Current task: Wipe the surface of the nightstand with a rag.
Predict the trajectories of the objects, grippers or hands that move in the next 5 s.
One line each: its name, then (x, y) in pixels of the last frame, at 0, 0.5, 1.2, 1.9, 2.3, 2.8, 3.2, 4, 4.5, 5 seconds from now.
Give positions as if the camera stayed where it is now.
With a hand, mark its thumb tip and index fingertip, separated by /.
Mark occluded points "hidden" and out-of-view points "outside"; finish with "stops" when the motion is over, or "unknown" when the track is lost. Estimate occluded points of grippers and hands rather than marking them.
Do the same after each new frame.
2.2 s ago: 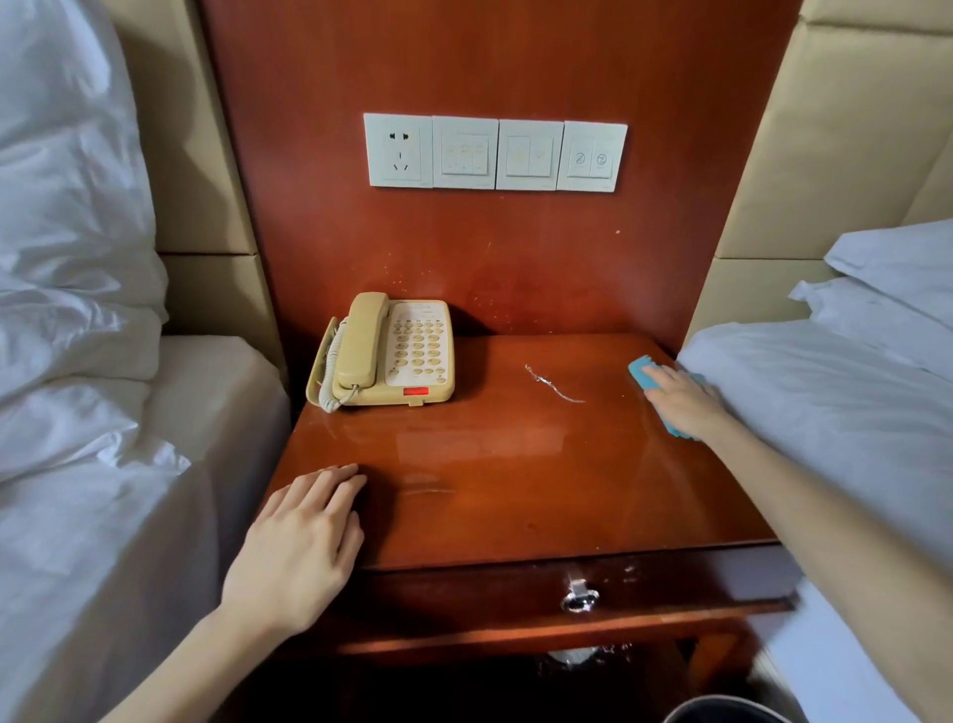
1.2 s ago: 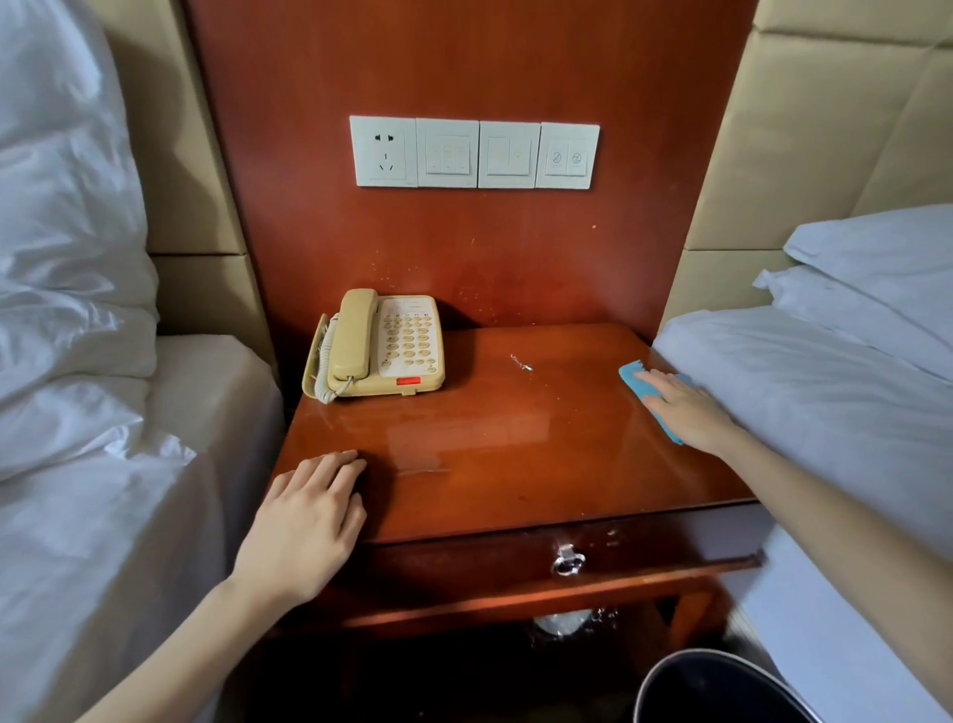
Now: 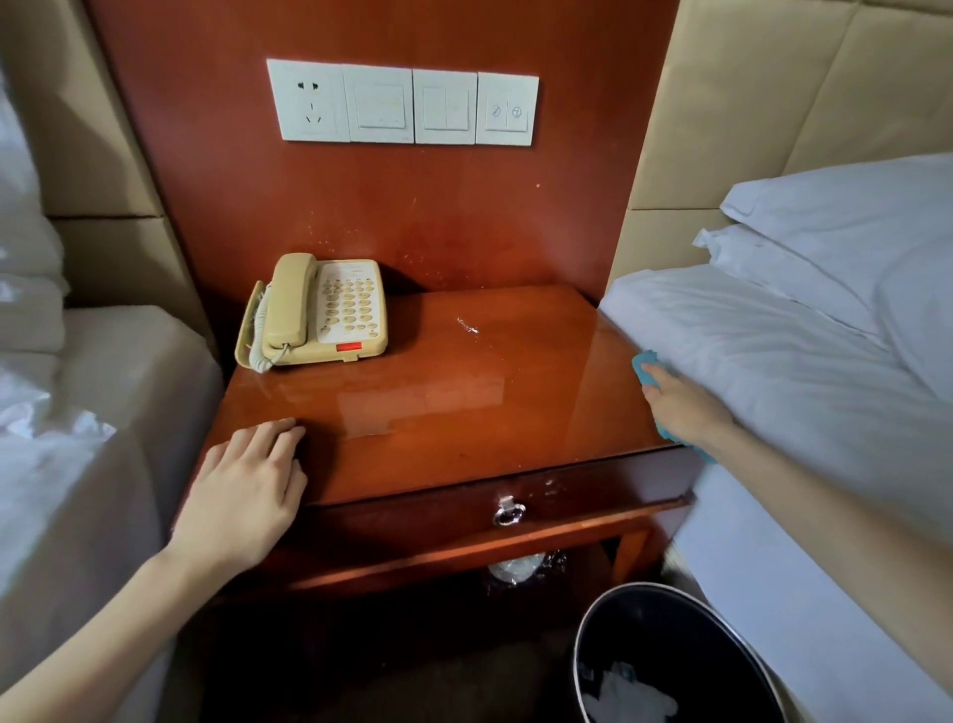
blue rag: (657, 394) (603, 333) (570, 300) (547, 285) (476, 306) (417, 347) (437, 372) (562, 345) (407, 400) (566, 394)
left hand: (298, 466)/(291, 449) (304, 459)/(302, 444) (306, 457)/(307, 447) (306, 457)/(309, 445) (307, 456)/(309, 445) (304, 459)/(305, 446) (304, 460)/(306, 445) (307, 459)/(307, 441) (307, 453)/(314, 424) (301, 452)/(306, 423)
right hand: (651, 383)/(648, 361) (602, 326)/(601, 313) (568, 295)/(566, 280) (549, 288)/(541, 276) (482, 311)/(466, 290) (420, 352)/(395, 340) (442, 384)/(418, 367) (560, 358)/(555, 335) (409, 420)/(385, 393) (575, 406)/(550, 382)

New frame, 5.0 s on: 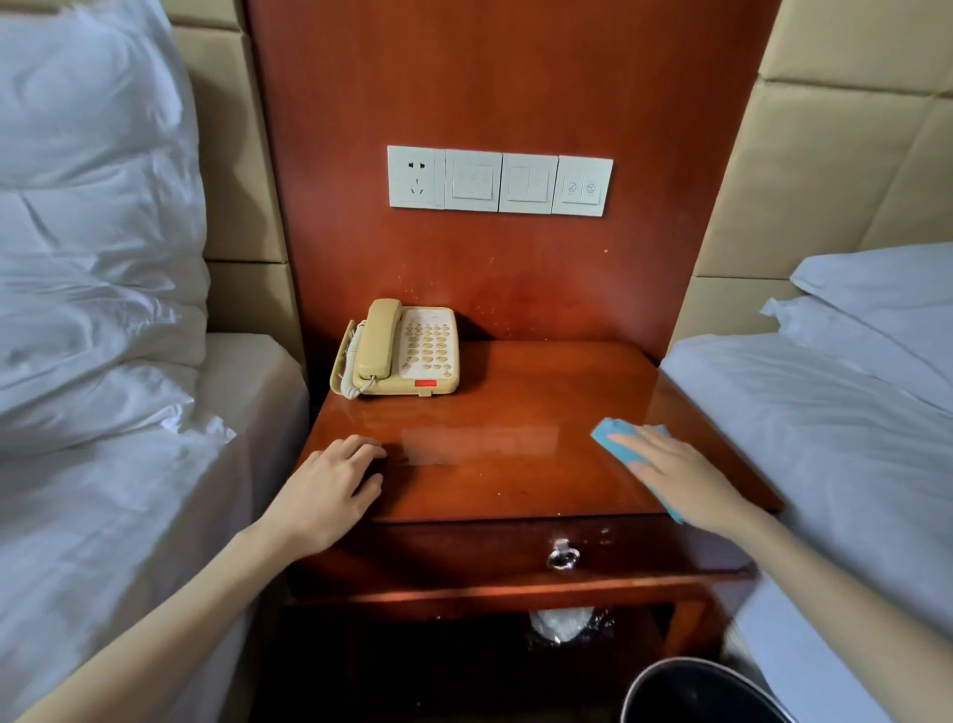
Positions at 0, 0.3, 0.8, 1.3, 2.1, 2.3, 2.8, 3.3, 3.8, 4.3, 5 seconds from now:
blue rag: (625, 447) (667, 449) (457, 462) (337, 490) (707, 478) (728, 492) (672, 499) (586, 502) (660, 497) (455, 487) (491, 502)
left hand: (381, 472)/(386, 447) (323, 448)/(324, 425) (298, 442)/(310, 430) (265, 421)/(290, 417) (293, 442)/(311, 434) (311, 448)/(321, 434) (348, 465)/(355, 446) (345, 472)/(356, 449) (343, 471)/(354, 447) (343, 460)/(355, 441) (314, 423)/(334, 411)
right hand: (634, 459)/(609, 433) (674, 475)/(667, 452) (446, 494)/(444, 472) (345, 526)/(327, 503) (720, 485)/(724, 471) (722, 499)/(740, 472) (684, 523)/(660, 480) (616, 536)/(570, 500) (660, 525)/(651, 476) (454, 555)/(449, 479) (509, 558)/(481, 478)

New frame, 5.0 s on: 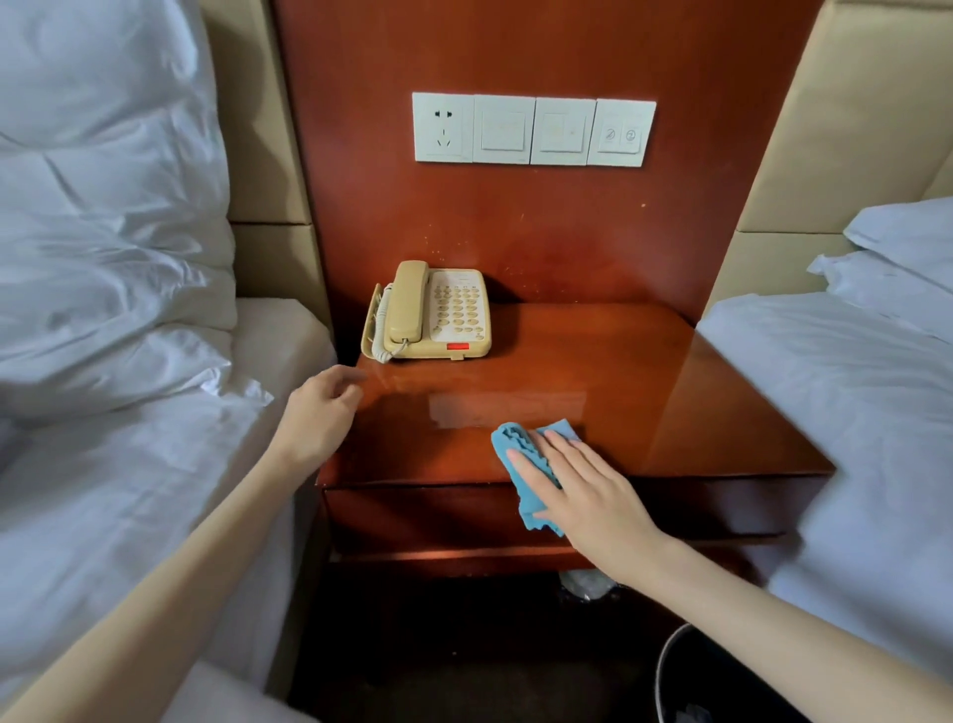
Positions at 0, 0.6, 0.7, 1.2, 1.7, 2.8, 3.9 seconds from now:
blue rag: (530, 465) (331, 459) (331, 459) (533, 452) (731, 459) (647, 635) hidden
left hand: (351, 385)/(369, 374) (283, 355)/(302, 350) (285, 359)/(304, 357) (347, 404)/(359, 394) (422, 447)/(427, 420) stops
right hand: (548, 519)/(520, 441) (334, 530)/(314, 477) (340, 517)/(317, 464) (527, 494)/(523, 438) (726, 497)/(723, 442) (694, 655)/(633, 617) (677, 643)/(670, 646)

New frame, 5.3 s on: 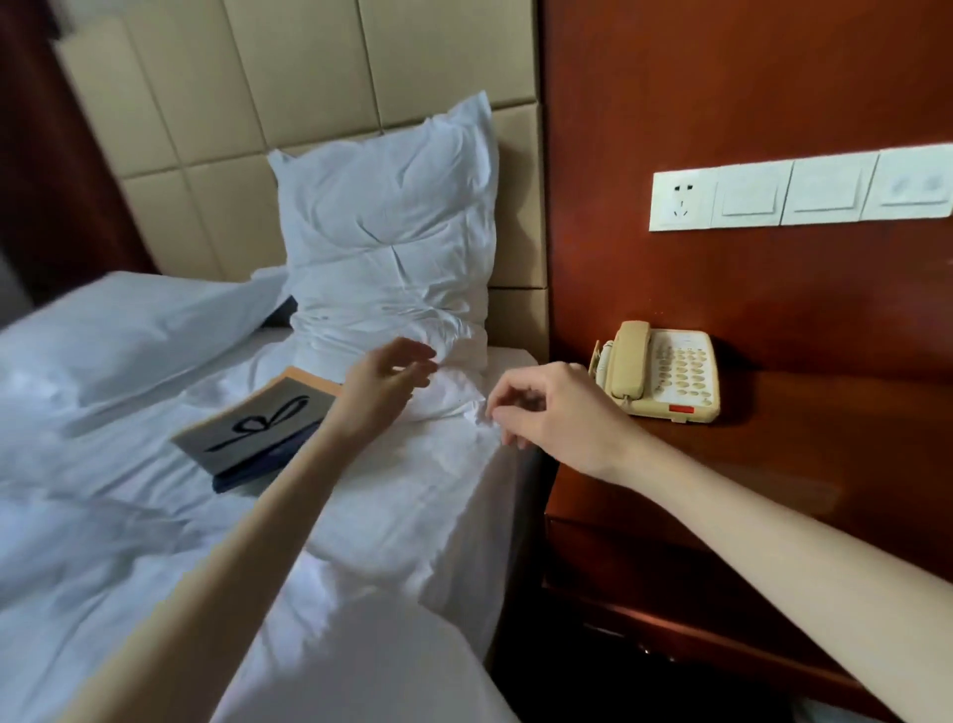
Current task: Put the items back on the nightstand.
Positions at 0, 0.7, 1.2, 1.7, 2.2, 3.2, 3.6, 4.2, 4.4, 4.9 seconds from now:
gray and orange booklet with bow design: (261, 422) (261, 417) (263, 375) (460, 303) (790, 366) (938, 411) (947, 414) stops
left hand: (424, 364)/(437, 357) (219, 436)/(195, 429) (208, 395)/(192, 364) (407, 317)/(403, 269) (724, 416)/(745, 363) (766, 500)/(766, 499) (763, 496)/(760, 499) (694, 428)/(701, 428) (578, 404)/(591, 405) (253, 423)/(263, 409)
right hand: (495, 412)/(490, 422) (341, 395)/(344, 380) (359, 373)/(371, 352) (538, 325)/(538, 308) (899, 402)/(882, 364) outside outside (879, 399)/(868, 404) (747, 391)/(736, 390) (427, 387)/(420, 387)

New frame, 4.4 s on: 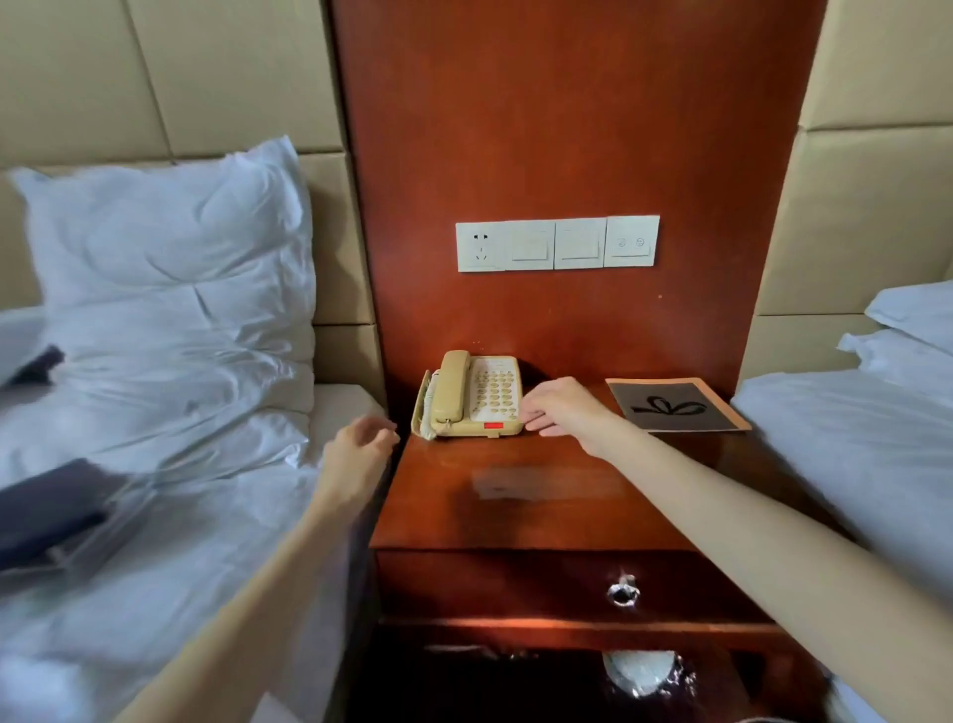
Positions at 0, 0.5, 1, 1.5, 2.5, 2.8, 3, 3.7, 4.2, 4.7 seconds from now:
navy blue folder: (48, 511) (48, 511) (1, 521) (36, 505) (529, 384) (624, 379) (653, 381) (660, 401) (660, 404) (667, 404)
left hand: (390, 434)/(402, 433) outside outside outside (533, 416)/(510, 381) (626, 410)/(598, 369) (652, 403)/(628, 372) (649, 415)/(624, 390) (638, 421)/(638, 405) (549, 392)/(557, 394)
right hand: (526, 405)/(522, 405) (226, 437)/(216, 437) (78, 539)/(56, 503) (100, 495)/(90, 492) (577, 426)/(576, 406) (671, 422)/(675, 397) (704, 409)/(704, 391) (707, 422)/(700, 399) (704, 430)/(695, 406) (630, 408)/(630, 404)

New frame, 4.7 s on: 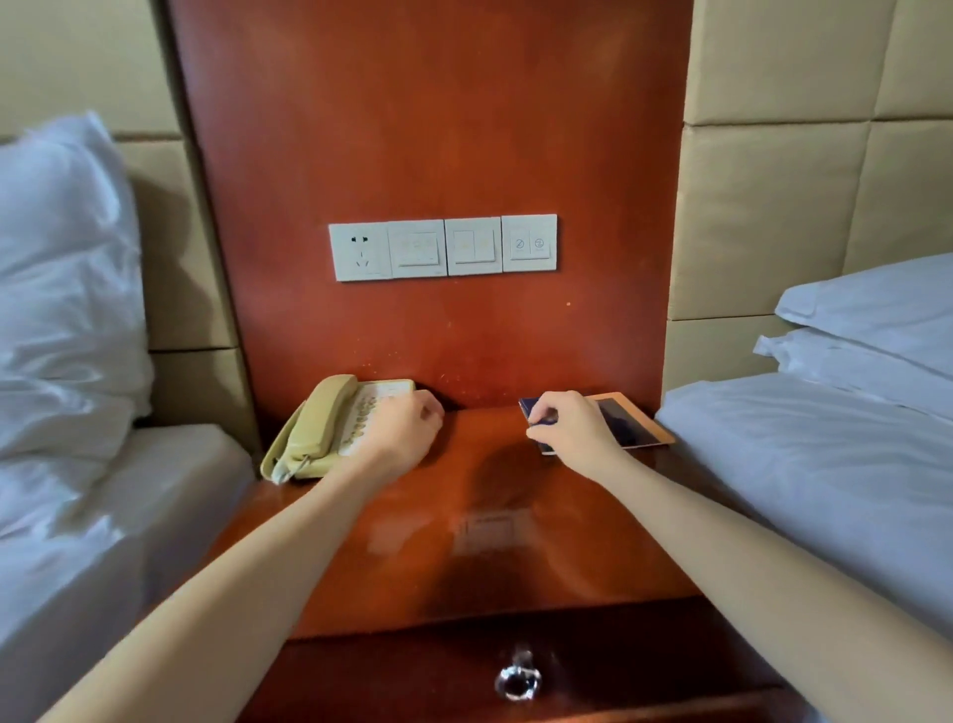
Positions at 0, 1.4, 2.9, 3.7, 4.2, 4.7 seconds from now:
white remote control: hidden outside (451, 461) (429, 455) stops
left hand: (428, 408)/(440, 412) outside (459, 521)/(440, 458) (440, 470)/(419, 448) (360, 438)/(357, 413) (72, 476)/(90, 473)
right hand: (529, 423)/(530, 417) outside (464, 452)/(471, 441) (455, 434)/(453, 429) (443, 438)/(424, 439) (295, 475)/(277, 477)

